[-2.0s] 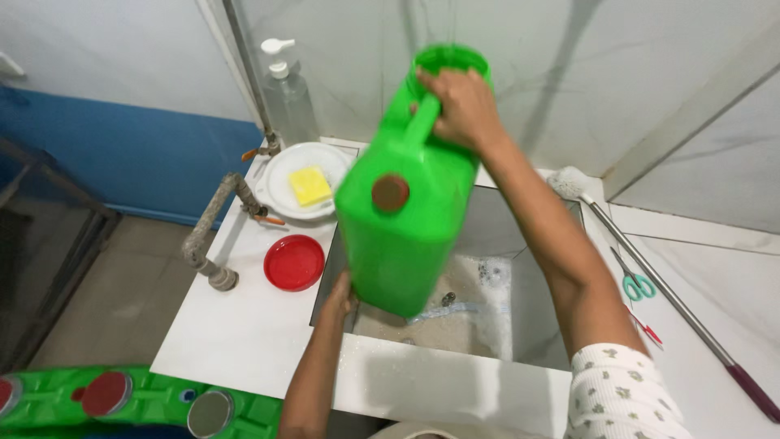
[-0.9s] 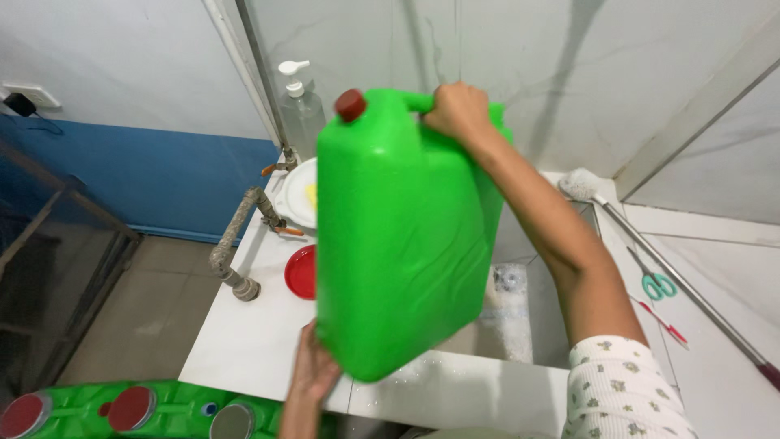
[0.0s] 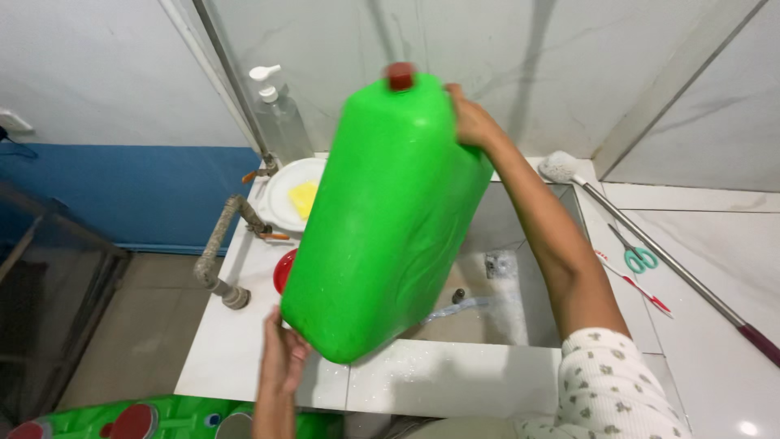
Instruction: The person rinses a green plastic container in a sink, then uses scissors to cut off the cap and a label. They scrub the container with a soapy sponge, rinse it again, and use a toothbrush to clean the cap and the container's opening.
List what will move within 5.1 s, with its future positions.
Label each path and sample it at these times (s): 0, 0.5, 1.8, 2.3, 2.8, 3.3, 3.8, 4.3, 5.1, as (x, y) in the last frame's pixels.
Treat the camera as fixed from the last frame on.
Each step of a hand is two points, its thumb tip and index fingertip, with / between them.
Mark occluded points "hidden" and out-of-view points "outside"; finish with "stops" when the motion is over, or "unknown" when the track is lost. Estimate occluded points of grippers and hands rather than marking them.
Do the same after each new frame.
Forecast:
green jerrycan with small red spout cap: (384, 219) (485, 210) (444, 253) (445, 250) (442, 252) (436, 254) (434, 251) (435, 254) (445, 256)
red and white toothbrush: (634, 284) (634, 284) (634, 284) (634, 284) (617, 266) (495, 67) (469, 53) (505, 61) (605, 225)
left hand: (277, 309)/(302, 298) (474, 173)/(453, 135) (424, 238)/(411, 233) (436, 214)/(420, 200) (415, 228)/(394, 231) (416, 227)/(396, 230) (414, 230)/(396, 233) (410, 234)/(391, 238) (415, 228)/(393, 232)
right hand: (436, 128)/(451, 91) (509, 220)/(511, 209) (428, 182)/(427, 181) (432, 175)/(430, 176) (632, 292)/(633, 292) (518, 94)/(500, 72) (494, 79)/(474, 56) (525, 97)/(509, 70) (616, 249)/(608, 229)

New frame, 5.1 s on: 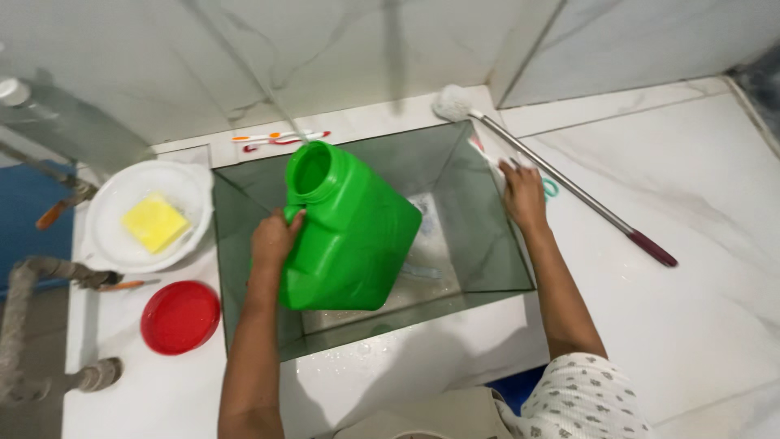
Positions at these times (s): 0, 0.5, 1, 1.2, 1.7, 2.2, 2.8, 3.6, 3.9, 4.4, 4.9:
green jerrycan with small red spout cap: (347, 232) (340, 239) (340, 232) (347, 230) (355, 244) (222, 190) (204, 266) (225, 255) (194, 237) (309, 205) (349, 174)
red and white toothbrush: (497, 165) (519, 226) stops
left hand: (303, 212)/(281, 222) (308, 211)/(289, 221) (306, 199)/(285, 191) (326, 199)/(305, 187) (317, 239)/(327, 234) (234, 317)/(253, 304) outside/(152, 398) (155, 410)/(185, 379) (143, 418)/(178, 383) (107, 286)/(85, 242) (431, 150)/(409, 116)
right hand: (512, 182)/(502, 163) (307, 142)/(306, 146) (291, 147)/(289, 153) (296, 145)/(294, 150) (338, 228)/(324, 194) (115, 52)/outside (160, 89)/(200, 69) (186, 94)/(218, 73) (165, 83)/(198, 63) (381, 156)/(382, 134) (391, 190)/(394, 177)

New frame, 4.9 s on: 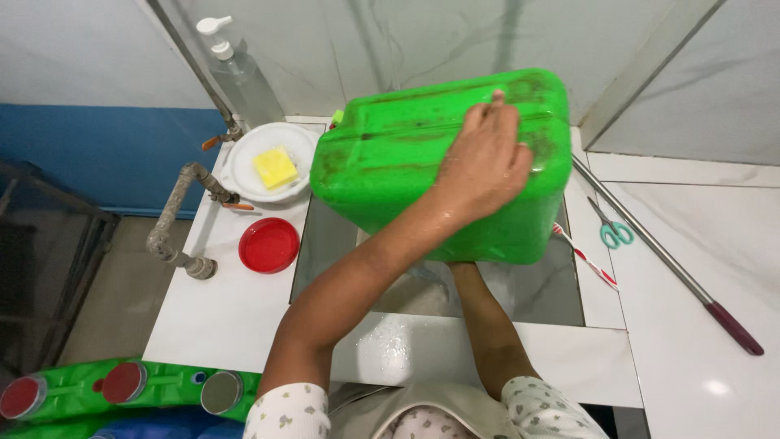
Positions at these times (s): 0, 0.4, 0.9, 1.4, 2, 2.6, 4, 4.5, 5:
green jerrycan with small red spout cap: (439, 165) (446, 194) (416, 229) (411, 220) (411, 221) (422, 230) (340, 185) (327, 182) (306, 173)
left hand: (518, 147)/(507, 114) (333, 155)/(327, 161) (401, 214)/(392, 204) (394, 190)/(383, 178) (400, 191)/(387, 185) (364, 229)/(367, 227) (252, 288)/(272, 284) (235, 281)/(262, 276) (210, 287)/(231, 274)
right hand: (468, 195)/(473, 186) (515, 184)/(526, 178) (414, 202)/(403, 168) (409, 135)/(406, 138) (406, 122)/(403, 131) (399, 201)/(401, 168) (355, 36)/(376, 33) (348, 47)/(362, 36) (347, 29)/(361, 19)

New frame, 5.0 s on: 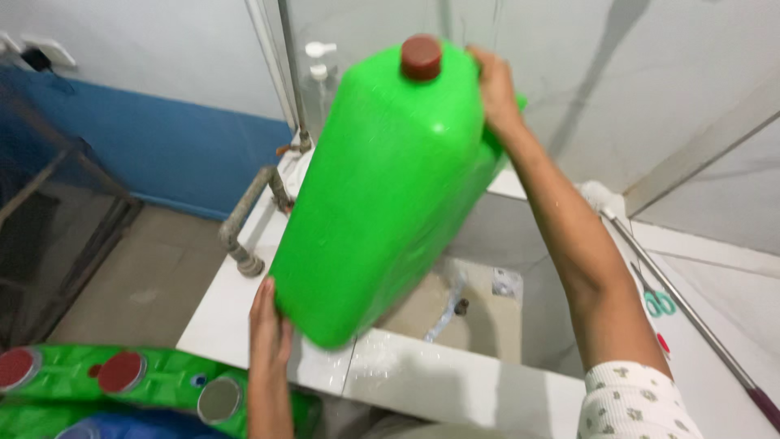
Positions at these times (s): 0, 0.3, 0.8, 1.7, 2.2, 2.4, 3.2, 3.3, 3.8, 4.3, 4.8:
green jerrycan with small red spout cap: (388, 195) (420, 201) (522, 223) (504, 215) (482, 227) (469, 232) (473, 231) (472, 233) (464, 239) (473, 214) (515, 196)
orange valve lever: (309, 208) (309, 208) (309, 208) (291, 195) (293, 201) (295, 195) (292, 196) (287, 196) (291, 191) (306, 202) (302, 213)
left hand: (272, 285)/(290, 276) (291, 279)/(308, 268) (446, 137)/(448, 130) (275, 177)/(282, 179) (287, 187)/(287, 180) (292, 190)/(285, 183) (291, 192)/(291, 189) (291, 195)/(283, 189) (296, 192)/(280, 180) (298, 203)/(298, 197) (352, 228)/(379, 215)
right hand: (456, 77)/(469, 71) (481, 99)/(490, 89) (520, 207)/(521, 204) (497, 247)/(494, 248) (499, 257)/(495, 258) (498, 256)/(494, 257) (499, 255)/(495, 256) (498, 253)/(494, 255) (493, 251)/(488, 251) (522, 230)/(514, 228) (530, 243)/(517, 239)

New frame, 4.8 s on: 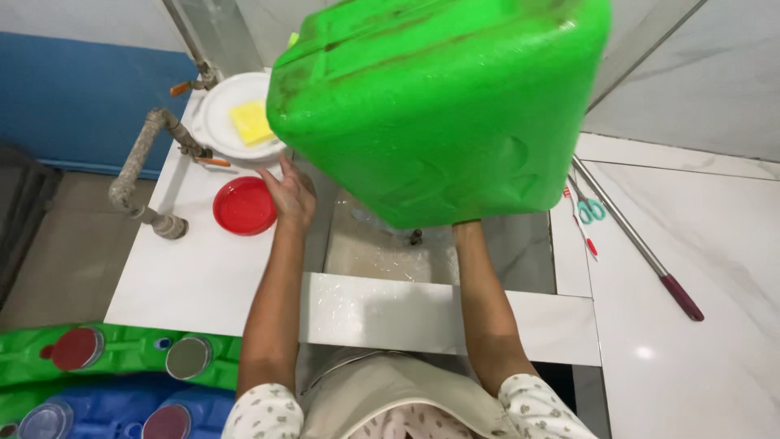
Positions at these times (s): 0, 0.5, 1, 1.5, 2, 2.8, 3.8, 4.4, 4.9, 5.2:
green jerrycan with small red spout cap: (439, 104) (430, 128) (448, 174) (464, 233) stops
large red screw lid: (245, 205) (245, 205) (236, 189) (338, 153) (381, 140) (386, 76) (390, 66) (376, 65) (384, 102) (389, 110)
orange tap handle: (180, 88) (180, 88) (180, 88) (180, 88) (180, 88) (180, 88) (173, 83) (158, 63) stops
left hand: (266, 165)/(297, 147) (310, 182)/(324, 172) (267, 214)/(256, 204) (337, 163)/(335, 164) (378, 119)/(386, 124) (373, 122)/(378, 114) (212, 85)/(177, 84) (357, 110)/(366, 98) (376, 81)/(382, 83) (381, 89)/(386, 91)
right hand: (456, 152)/(444, 150) (537, 138)/(524, 133) (487, 163)/(492, 152) (498, 244)/(488, 229) (387, 82)/(387, 86) (388, 119)/(387, 103) (393, 119)/(376, 106) (394, 119)/(382, 110) (379, 44)/(373, 57) (382, 58)/(384, 50)

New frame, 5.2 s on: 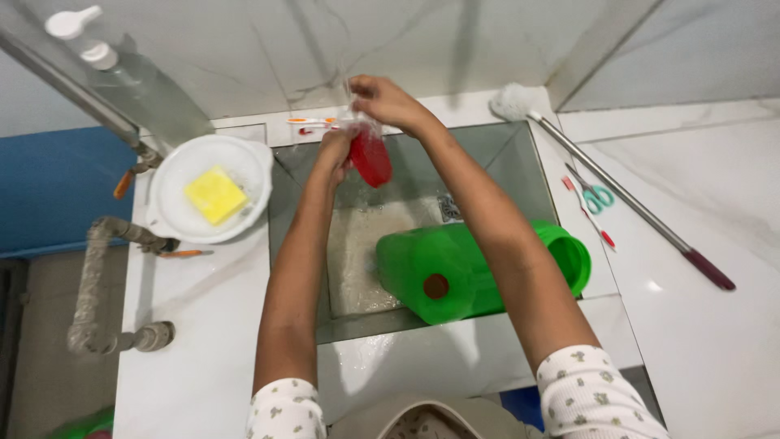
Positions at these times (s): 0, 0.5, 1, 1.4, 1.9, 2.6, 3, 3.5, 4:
green jerrycan with small red spout cap: (473, 272) (475, 268) (474, 263) (424, 259) (314, 235) (293, 236) (169, 317) outside outside
large red screw lid: (370, 157) (554, 225) (552, 262) (496, 232) (193, 207) (191, 201) outside outside outside
left hand: (357, 132)/(362, 132) (501, 270)/(490, 260) (496, 270)/(496, 269) (427, 266)/(416, 253) (262, 298)/(263, 297) (240, 307)/(239, 296) outside outside outside
right hand: (352, 111)/(352, 97) (534, 228)/(541, 169) (551, 241)/(578, 228) (521, 235)/(534, 202) (298, 61)/(295, 70) (307, 77)/(304, 98) (350, 95)/(334, 89) (187, 311)/(174, 322) outside

